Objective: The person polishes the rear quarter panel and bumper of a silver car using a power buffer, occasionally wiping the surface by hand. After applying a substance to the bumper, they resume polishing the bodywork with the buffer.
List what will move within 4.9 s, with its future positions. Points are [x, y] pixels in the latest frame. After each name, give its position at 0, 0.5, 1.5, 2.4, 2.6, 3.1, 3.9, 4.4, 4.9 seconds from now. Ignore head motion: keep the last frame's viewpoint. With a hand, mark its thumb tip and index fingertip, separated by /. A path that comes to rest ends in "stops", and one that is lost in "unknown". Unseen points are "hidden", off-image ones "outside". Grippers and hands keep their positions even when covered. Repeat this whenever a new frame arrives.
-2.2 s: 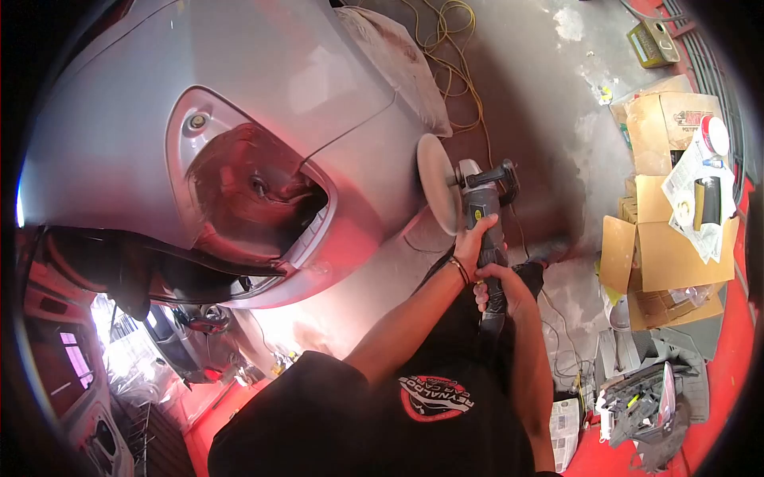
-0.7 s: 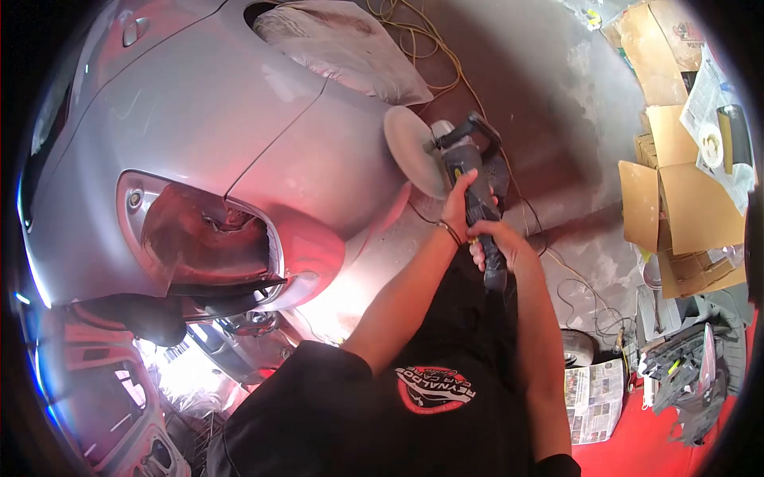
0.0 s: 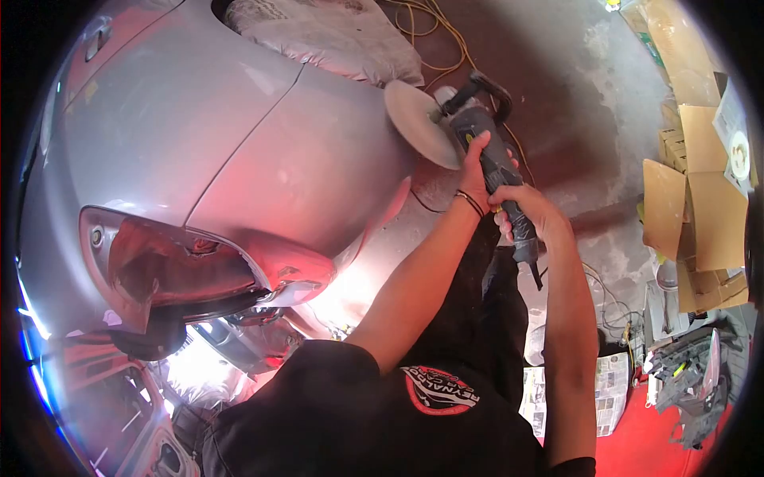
power buffer with round pad: [468, 125] [464, 115] [457, 242] [433, 264] [461, 240] [425, 196] [401, 244] [312, 261] [412, 213]
left hand: [484, 131]/[501, 146] [480, 120]/[495, 132] [464, 246]/[460, 251] [438, 286]/[448, 283] [465, 253]/[469, 259] [431, 213]/[463, 226] [405, 275]/[449, 275] [319, 329]/[390, 305] [433, 229]/[473, 239]
right hand: [493, 199]/[498, 205] [489, 180]/[497, 187] [440, 285]/[437, 289] [418, 319]/[419, 313] [442, 302]/[443, 301] [428, 291]/[433, 290] [408, 333]/[414, 335] [373, 347]/[384, 342] [438, 321]/[448, 318]

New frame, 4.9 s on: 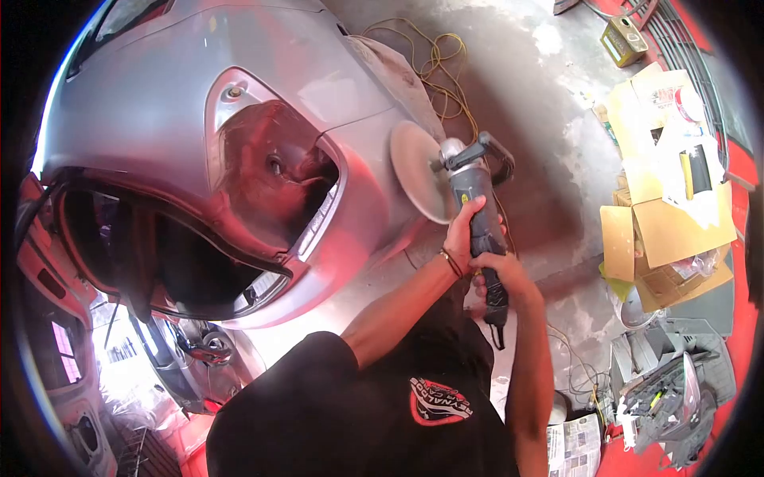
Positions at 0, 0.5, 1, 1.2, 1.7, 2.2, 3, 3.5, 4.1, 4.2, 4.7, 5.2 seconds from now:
power buffer with round pad: [466, 185] [437, 140] [441, 149] [418, 141] [392, 53] [240, 8] outside [382, 35] [448, 31] [438, 24] [443, 53] [498, 143]
left hand: [476, 196]/[495, 215] [453, 146]/[483, 160] [464, 160]/[491, 177] [443, 153]/[477, 173] [424, 43]/[444, 68] outside outside outside/[364, 4] [459, 3]/[436, 11] outside/[433, 1] [471, 14]/[461, 20] [495, 110]/[488, 121]
right hand: [474, 262]/[478, 266] [478, 235]/[485, 235] [478, 247]/[489, 252] [466, 256]/[472, 258] [472, 116]/[478, 131] [326, 39]/[338, 42] outside outside outside outside [464, 7]/[453, 6] [499, 109]/[479, 109]

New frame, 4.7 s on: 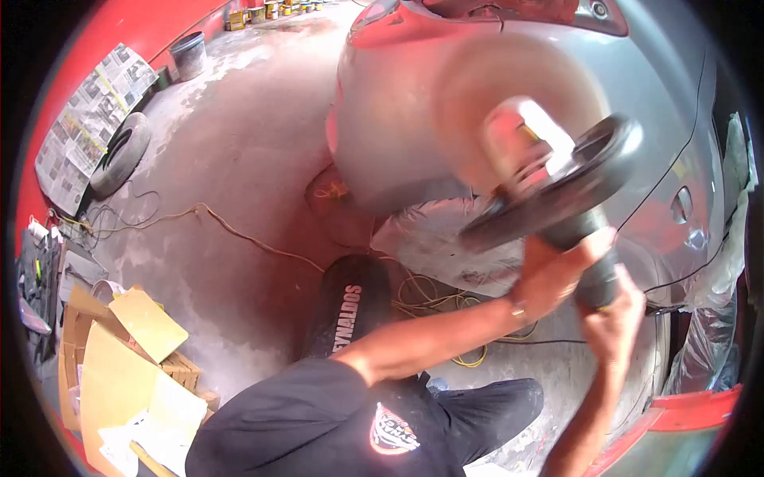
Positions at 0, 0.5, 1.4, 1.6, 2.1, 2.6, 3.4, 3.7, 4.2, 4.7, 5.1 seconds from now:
power buffer with round pad: [547, 179] [363, 238] [559, 275] [568, 260] [576, 164] [636, 160] [626, 242] [526, 138] [399, 253] [473, 260] [399, 265]
left hand: [607, 233]/[597, 222] [405, 269]/[397, 253] [539, 304]/[545, 264] [557, 299]/[560, 252] [606, 221]/[595, 203] [637, 224]/[631, 185] [611, 287]/[604, 250] [562, 191]/[533, 153] [430, 268]/[430, 257] [490, 293]/[487, 284] [425, 275]/[428, 271]
right hand: [586, 294]/[598, 273] [400, 290]/[417, 262] [476, 282]/[483, 274] [483, 277]/[491, 270] [543, 260]/[554, 250] [555, 232]/[554, 238] [562, 284]/[554, 275] [506, 241]/[519, 227] [462, 299]/[468, 278] [491, 304]/[499, 289] [460, 305]/[465, 285]

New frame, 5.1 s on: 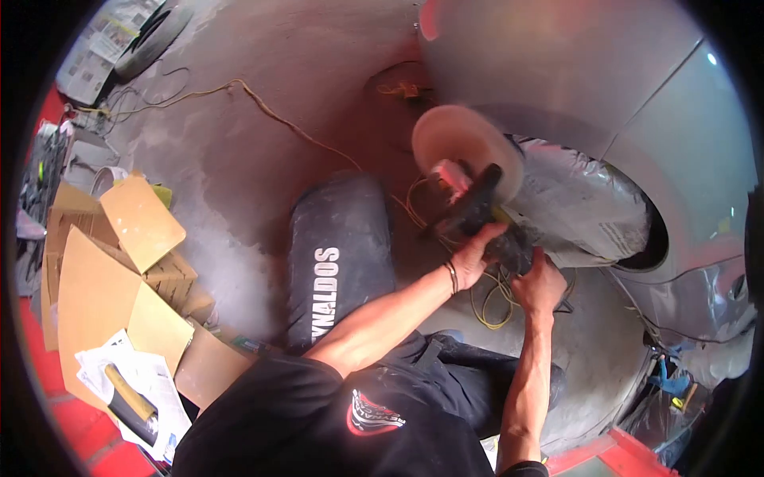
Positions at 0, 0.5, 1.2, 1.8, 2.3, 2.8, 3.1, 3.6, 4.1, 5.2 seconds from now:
power buffer with round pad: [468, 200] [485, 218] [469, 188] [436, 188] [429, 156] [462, 86] [421, 69] [698, 92] [686, 280] [745, 285]
left hand: [502, 227]/[501, 220] [498, 283]/[507, 257] [500, 217]/[499, 210] [461, 198]/[474, 203] [455, 175]/[460, 174] [476, 130]/[499, 123] [432, 102]/[462, 107] [720, 205]/[706, 162] [666, 334]/[676, 274] [725, 320]/[728, 299]
right hand: [520, 271]/[533, 251] [528, 307]/[552, 288] [524, 261]/[537, 247] [497, 247]/[508, 237] [482, 246]/[503, 233] [462, 239]/[499, 239] [434, 222]/[474, 224] [595, 227]/[612, 223] [602, 271]/[600, 266] [679, 297]/[677, 290]

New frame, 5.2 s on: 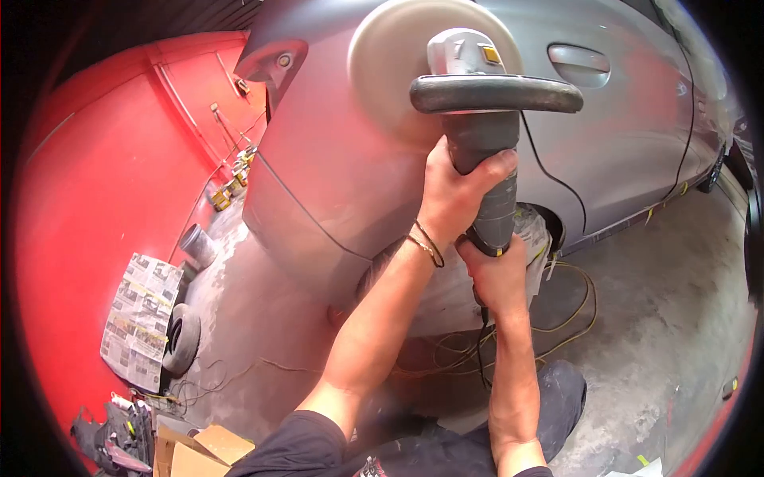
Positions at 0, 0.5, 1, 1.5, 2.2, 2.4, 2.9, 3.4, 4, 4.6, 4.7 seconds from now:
power buffer with round pad: [475, 107] [314, 216] [467, 243] [565, 260] [439, 294] [396, 337] [392, 335] [368, 341] [375, 298] [391, 192] [426, 135]
left hand: [502, 157]/[493, 144] [357, 251]/[356, 229] [479, 296]/[477, 276] [556, 297]/[545, 267] [435, 343]/[411, 297] [406, 375]/[394, 355] [399, 374]/[384, 348] [364, 354]/[380, 345] [390, 332]/[377, 310] [408, 247]/[410, 232] [426, 171]/[409, 150]
right hand: [460, 241]/[461, 236] [373, 308]/[380, 283] [434, 318]/[444, 302] [505, 307]/[496, 297] [409, 345]/[410, 335] [386, 383]/[385, 376] [387, 382]/[390, 375] [389, 377]/[388, 377] [381, 347]/[393, 330] [385, 272]/[395, 257] [390, 255]/[397, 248]

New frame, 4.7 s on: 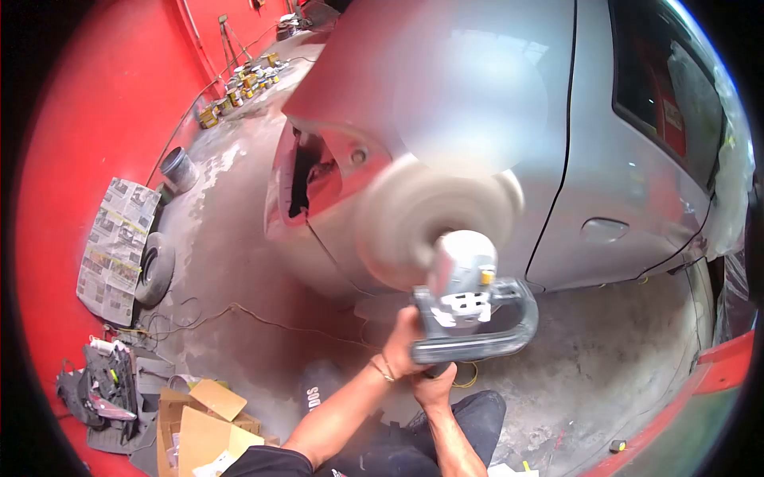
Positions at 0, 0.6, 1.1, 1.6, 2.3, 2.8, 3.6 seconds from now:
power buffer with round pad: [458, 284] [434, 191] outside [438, 90] [572, 35] [604, 195] [135, 205]
left hand: [452, 345]/[445, 304] [494, 256]/[488, 236] outside [497, 102]/[490, 103] [625, 26]/[595, 32] [641, 238]/[602, 197] [137, 227]/[158, 218]
right hand: [412, 357]/[416, 351] [424, 347]/[439, 334] [446, 76]/[479, 88] [434, 273]/[449, 249] [519, 196]/[520, 200] [508, 310]/[516, 294] [172, 311]/[197, 262]

